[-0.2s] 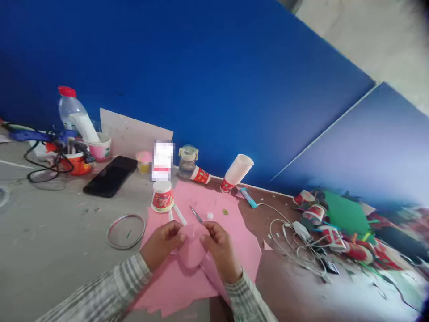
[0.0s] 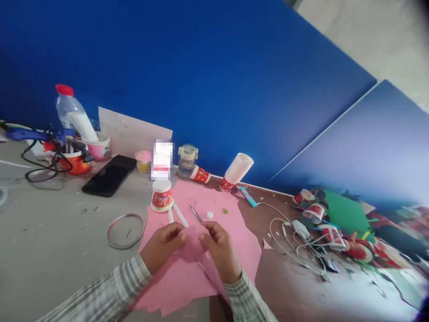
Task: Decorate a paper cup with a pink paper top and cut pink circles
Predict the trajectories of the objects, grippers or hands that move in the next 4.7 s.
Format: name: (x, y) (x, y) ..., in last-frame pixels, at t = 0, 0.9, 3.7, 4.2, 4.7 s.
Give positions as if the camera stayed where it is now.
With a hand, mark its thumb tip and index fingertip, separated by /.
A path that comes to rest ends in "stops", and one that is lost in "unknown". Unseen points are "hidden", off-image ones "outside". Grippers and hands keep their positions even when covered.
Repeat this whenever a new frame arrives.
pink paper circle: (193, 242) (190, 243) (192, 227) stops

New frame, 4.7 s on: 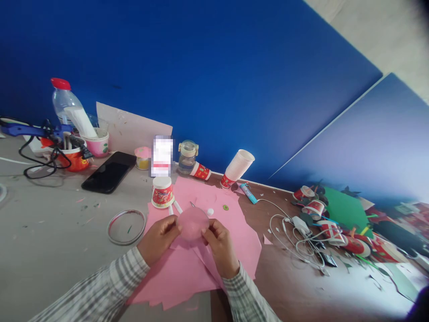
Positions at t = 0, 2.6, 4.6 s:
right hand: (203, 229)/(201, 229) (202, 228)/(199, 237) (196, 233)/(197, 231)

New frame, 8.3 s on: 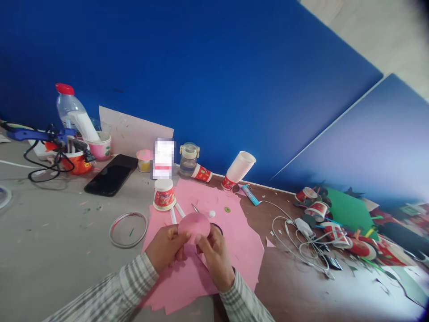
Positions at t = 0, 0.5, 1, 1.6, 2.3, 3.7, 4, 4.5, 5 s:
pink paper circle: (194, 226) (194, 228) (196, 229) (181, 233) (180, 240) (177, 250) (175, 253) stops
small white glue stick piece: (212, 214) (212, 214) (212, 214) (212, 214) (204, 234) (184, 244) (181, 250) (177, 264) hidden
left hand: (191, 234)/(186, 243) (192, 233)/(187, 242) (189, 235)/(184, 245) (175, 230)/(170, 235) (172, 232)/(172, 239) (176, 243)/(182, 235) (179, 244)/(183, 245) (175, 251)/(183, 244) (179, 249)/(181, 247)

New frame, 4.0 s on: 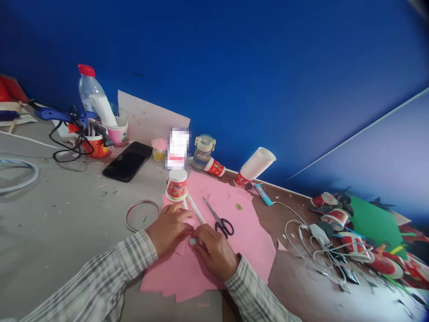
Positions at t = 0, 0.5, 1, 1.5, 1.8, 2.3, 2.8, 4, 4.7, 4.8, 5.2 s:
small white glue stick piece: (193, 241) (189, 254) hidden hidden hidden (190, 269) hidden (200, 242) (195, 263) (203, 255) (196, 251)
left hand: (190, 235)/(193, 237) (185, 241)/(192, 235) (189, 239)/(191, 237) (187, 241)/(192, 238) (184, 244)/(194, 236) stops
right hand: (195, 244)/(191, 241) (192, 253)/(186, 252) (190, 250)/(187, 251) (193, 246)/(188, 248) (190, 261)/(184, 263) (193, 266)/(184, 268) (192, 249)/(187, 249) (204, 240)/(197, 238) (198, 260)/(192, 260) (201, 255)/(196, 255) (197, 251)/(193, 253)

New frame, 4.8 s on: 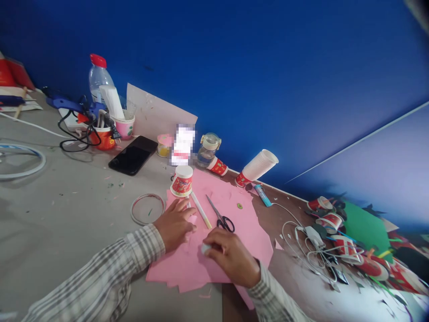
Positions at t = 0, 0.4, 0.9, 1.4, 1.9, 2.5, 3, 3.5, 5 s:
pink paper circle: (192, 242) (190, 243) (192, 241) (190, 240) (190, 241) (194, 239) (194, 237) (193, 239) (206, 223)
small white glue stick piece: (206, 249) (198, 245) (202, 234) (191, 258) (222, 217) (227, 200) stops
left hand: (186, 239)/(195, 232) (187, 239)/(193, 234) (188, 240)/(195, 232) (186, 238)/(194, 233) (187, 240)/(196, 232) (191, 233)/(197, 219) (192, 230)/(190, 224) (186, 227)/(181, 222) unknown
right hand: (204, 249)/(199, 249) (199, 245)/(195, 247) (201, 234)/(197, 233) (192, 254)/(186, 257) (223, 221)/(219, 210) (227, 202)/(228, 198) (228, 206)/(229, 197) (217, 232)/(213, 225) (218, 226)/(215, 230)

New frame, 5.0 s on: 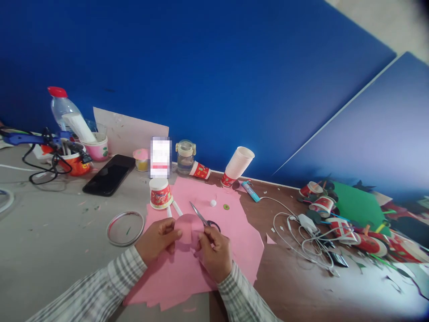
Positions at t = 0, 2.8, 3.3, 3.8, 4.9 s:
right hand: (200, 234)/(197, 238) (195, 236)/(201, 218) (196, 233)/(202, 217) (195, 235)/(200, 219) (202, 229)/(204, 218)

